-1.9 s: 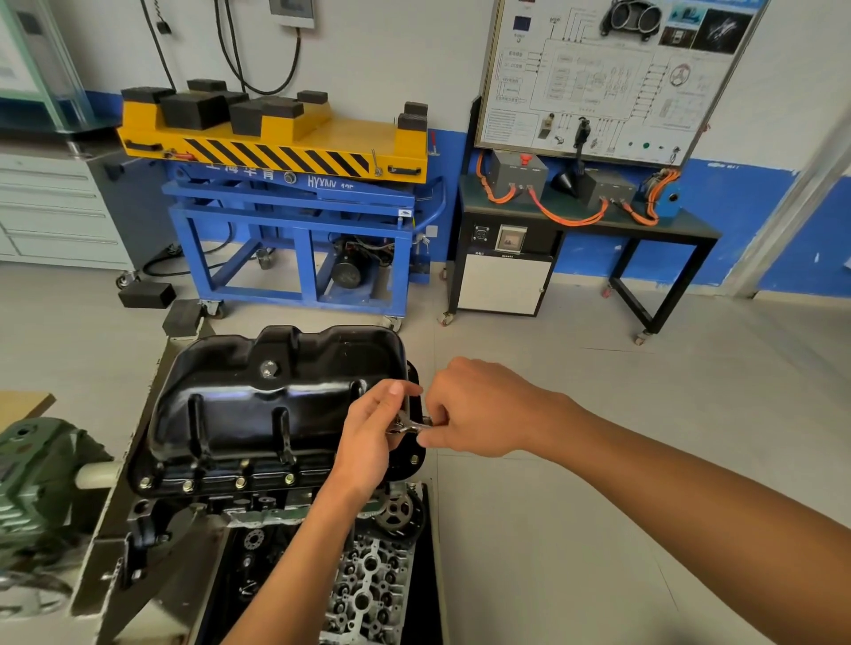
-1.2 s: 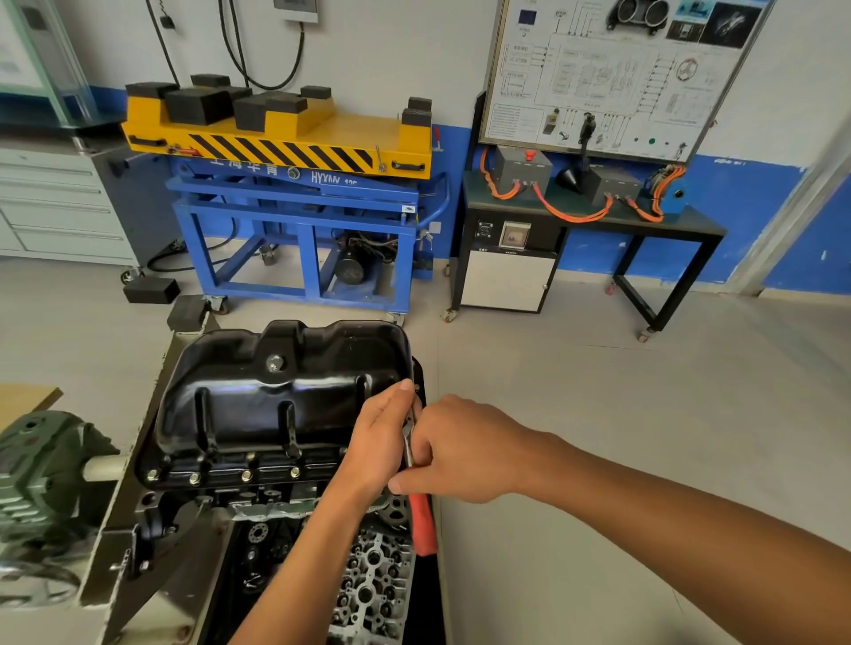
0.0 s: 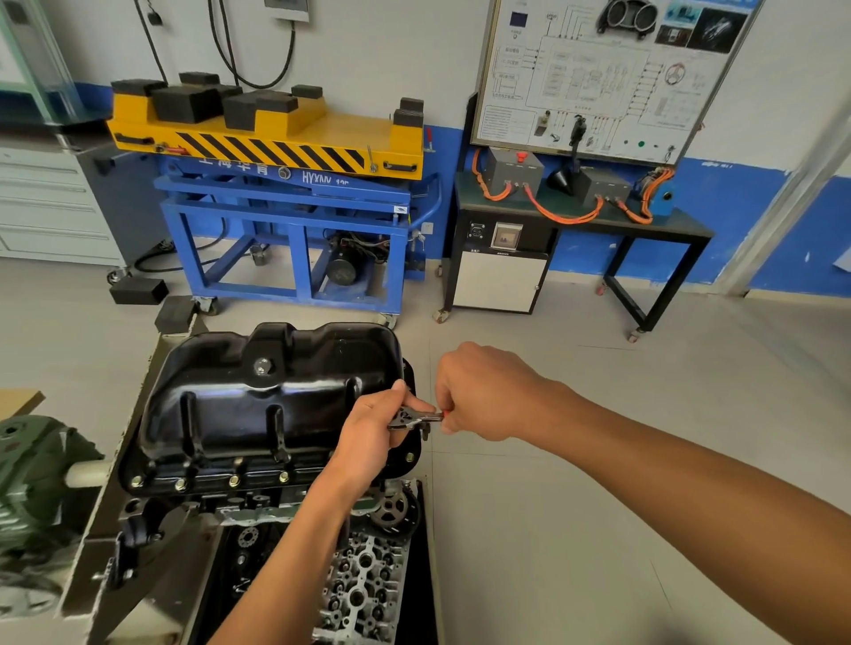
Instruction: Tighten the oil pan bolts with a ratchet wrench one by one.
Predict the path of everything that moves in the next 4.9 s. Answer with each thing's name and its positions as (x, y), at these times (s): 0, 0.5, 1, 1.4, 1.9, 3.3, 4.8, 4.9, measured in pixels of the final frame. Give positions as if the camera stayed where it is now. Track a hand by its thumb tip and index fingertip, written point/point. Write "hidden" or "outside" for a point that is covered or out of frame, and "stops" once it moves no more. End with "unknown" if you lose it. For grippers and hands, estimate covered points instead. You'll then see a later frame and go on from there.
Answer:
red-handled ratchet wrench: (433, 418) (428, 393) (414, 471) (412, 475) (445, 443) (436, 418) (426, 387) (423, 384)
left hand: (401, 381)/(437, 413) (399, 372)/(426, 393) (399, 377)/(410, 413) (403, 378)/(420, 399) (401, 375)/(433, 372) (389, 366)/(423, 375) (411, 375)/(437, 373) (413, 374)/(439, 367)
right hand: (439, 421)/(447, 414) (427, 394)/(433, 396) (393, 433)/(433, 452) (393, 447)/(433, 464) (434, 459)/(461, 446) (430, 420)/(472, 420) (437, 384)/(441, 385) (438, 375)/(434, 382)

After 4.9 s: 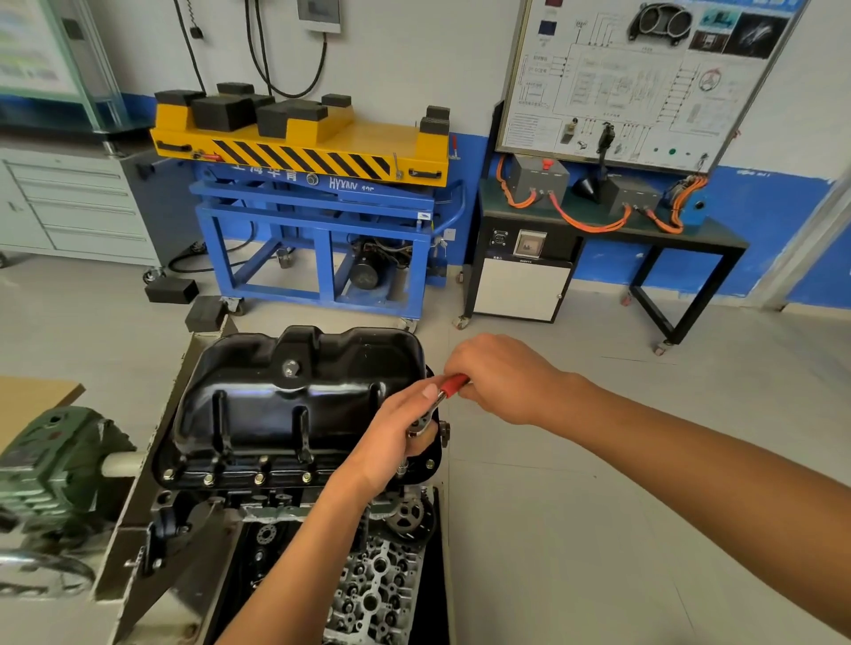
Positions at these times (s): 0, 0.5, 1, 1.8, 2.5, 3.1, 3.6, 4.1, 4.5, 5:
red-handled ratchet wrench: (447, 391) (433, 387) (446, 469) (431, 494) (453, 421) (444, 389) (437, 495) (430, 513) (455, 445) (440, 391)
left hand: (438, 381)/(463, 375) (409, 383)/(425, 362) (429, 385)/(448, 390) (431, 388)/(462, 406) (426, 382)/(462, 389) (436, 388)/(457, 385) (428, 394)/(444, 391) (429, 398)/(460, 417) (426, 393)/(456, 393) (435, 390)/(450, 420)
right hand: (461, 382)/(458, 390) (447, 402)/(436, 380) (426, 456)/(470, 462) (409, 476)/(442, 490) (470, 411)/(474, 405) (446, 394)/(446, 400) (414, 478)/(466, 484) (397, 496)/(446, 493) (456, 460)/(480, 451) (460, 389)/(454, 394)

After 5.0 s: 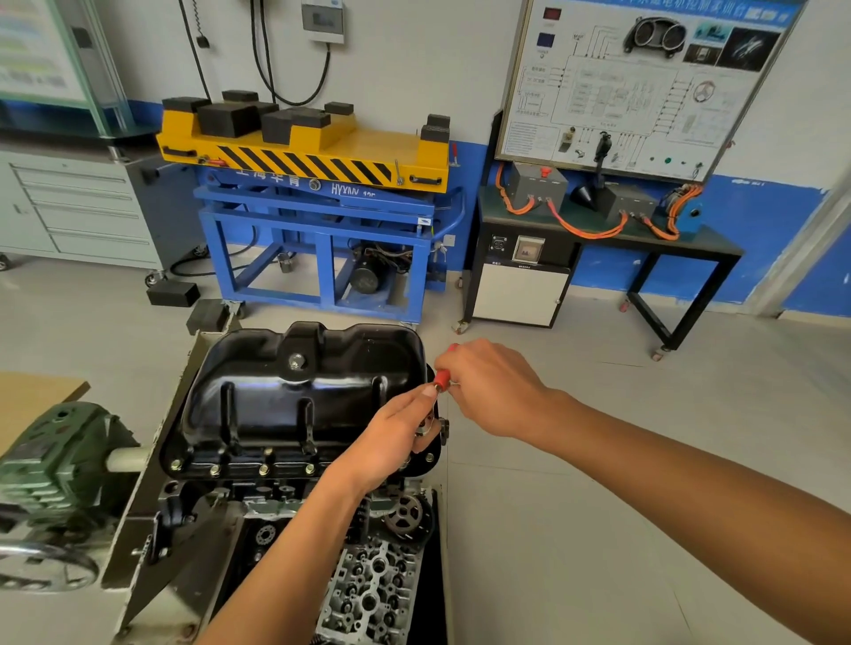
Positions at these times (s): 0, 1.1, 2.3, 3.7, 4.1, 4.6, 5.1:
red-handled ratchet wrench: (440, 383) (429, 484) (449, 390) (411, 490) (451, 488) (454, 423) (434, 393)
left hand: (435, 382)/(449, 411) (423, 388)/(448, 398) (427, 383)/(451, 378) (423, 393)/(448, 390) (434, 403)/(465, 398) (437, 401)/(465, 398) (451, 401)/(456, 379)
right hand: (459, 382)/(454, 387) (408, 455)/(457, 474) (465, 379)/(466, 391) (390, 468)/(424, 491) (429, 490)/(453, 494) (466, 414)/(469, 415) (456, 400)/(429, 385)

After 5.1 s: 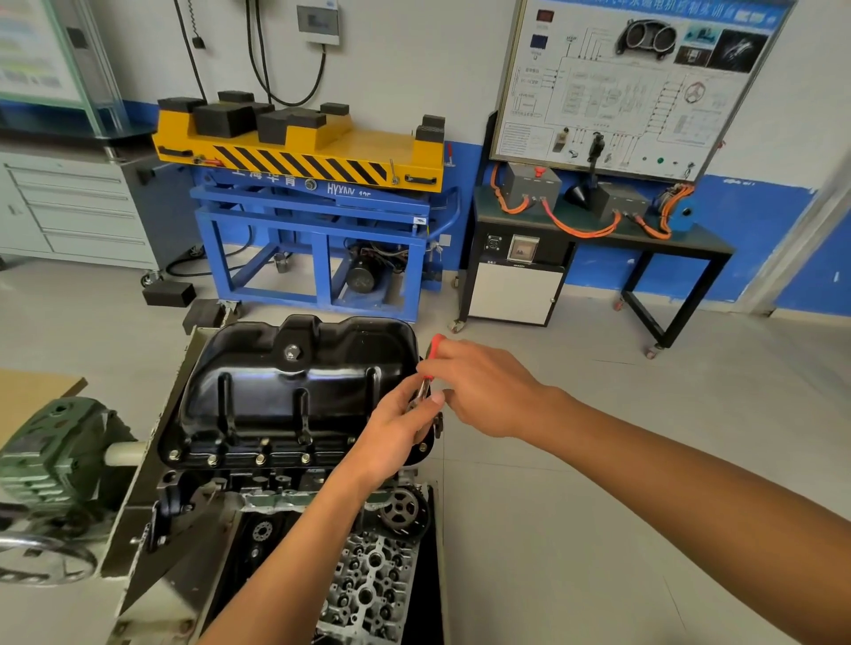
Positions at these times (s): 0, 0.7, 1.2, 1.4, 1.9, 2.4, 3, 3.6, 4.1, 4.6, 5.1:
red-handled ratchet wrench: (425, 382) (415, 490) (448, 461) (459, 439) (437, 383) (427, 382) (416, 469) (444, 459) (447, 415) (431, 371) (420, 367)
left hand: (442, 389)/(448, 369) (422, 388)/(435, 383) (416, 390)/(444, 388) (417, 391)/(449, 382) (423, 382)/(451, 373) (411, 375)/(418, 363) (414, 365)/(436, 377) (415, 367)/(447, 386) (422, 369)/(452, 380) (426, 369)/(433, 407) (426, 367)/(423, 402)
right hand: (447, 388)/(421, 374) (390, 461)/(438, 481) (434, 475)/(482, 467) (454, 456)/(488, 448) (458, 366)/(454, 373) (435, 379)/(449, 386) (391, 447)/(437, 459) (420, 454)/(460, 454) (451, 422)/(473, 411) (447, 370)/(443, 377) (428, 372)/(425, 374)

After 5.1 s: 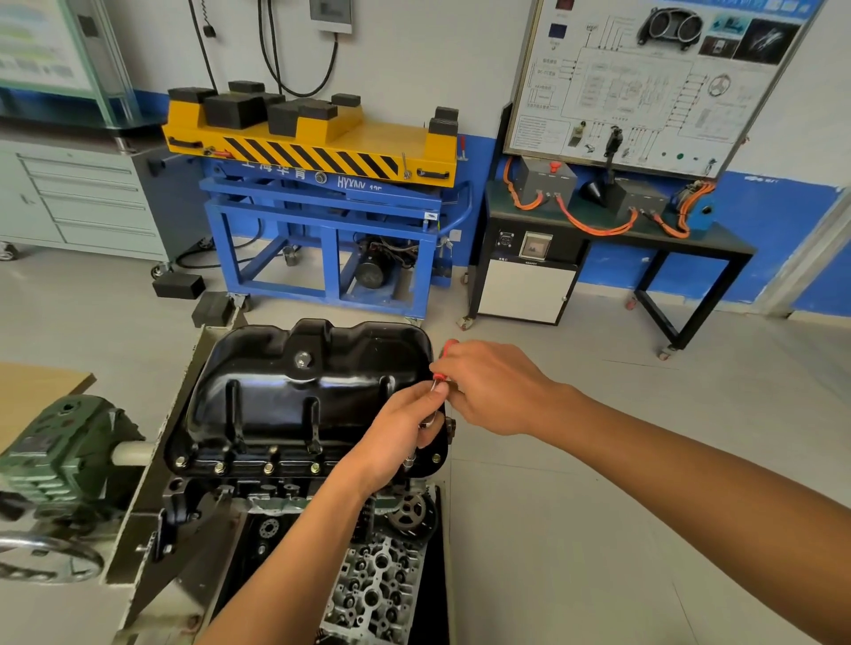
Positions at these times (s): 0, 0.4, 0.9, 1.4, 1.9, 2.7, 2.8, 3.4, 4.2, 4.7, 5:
red-handled ratchet wrench: (437, 379) (461, 414) (440, 479) (459, 459) (472, 400) (456, 379) (460, 383) (471, 432) (447, 467) (475, 436) (467, 400)
left hand: (444, 379)/(440, 416) (427, 377)/(451, 392) (428, 388)/(450, 397) (429, 384)/(459, 386) (448, 388)/(471, 383) (453, 379)/(464, 373) (447, 382)/(459, 375) (441, 389)/(456, 383) (439, 385)/(463, 394) (441, 384)/(467, 395) (440, 381)/(468, 389)
right hand: (445, 383)/(442, 385) (456, 411)/(487, 421) (414, 467)/(460, 478) (439, 472)/(453, 459) (472, 409)/(479, 378) (451, 383)/(465, 382) (455, 386)/(478, 390) (464, 434)/(510, 438) (426, 465)/(484, 477) (469, 448)/(492, 449) (470, 396)/(482, 394)

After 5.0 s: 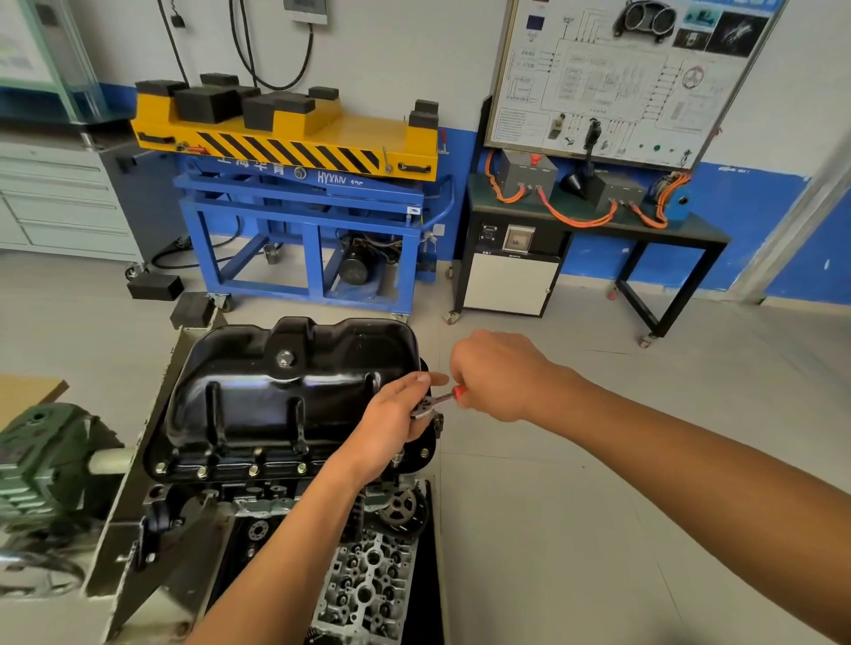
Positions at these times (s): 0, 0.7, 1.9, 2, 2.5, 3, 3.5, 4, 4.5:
red-handled ratchet wrench: (453, 394) (423, 372) (416, 467) (426, 466) (465, 424) (428, 381) (446, 409) (423, 482) (442, 462)
left hand: (426, 376)/(453, 383) (442, 377)/(434, 401) (422, 383)/(440, 395) (430, 384)/(448, 397) (428, 384)/(450, 385) (428, 381)/(445, 398) (430, 383)/(449, 391) (410, 380)/(436, 390) (422, 385)/(448, 396)
right hand: (456, 390)/(468, 388) (439, 377)/(430, 377) (395, 475)/(447, 472) (406, 479)/(458, 474) (468, 437)/(478, 426) (443, 369)/(430, 372) (431, 407)/(472, 402) (394, 421)/(423, 467) (428, 482)/(462, 461)

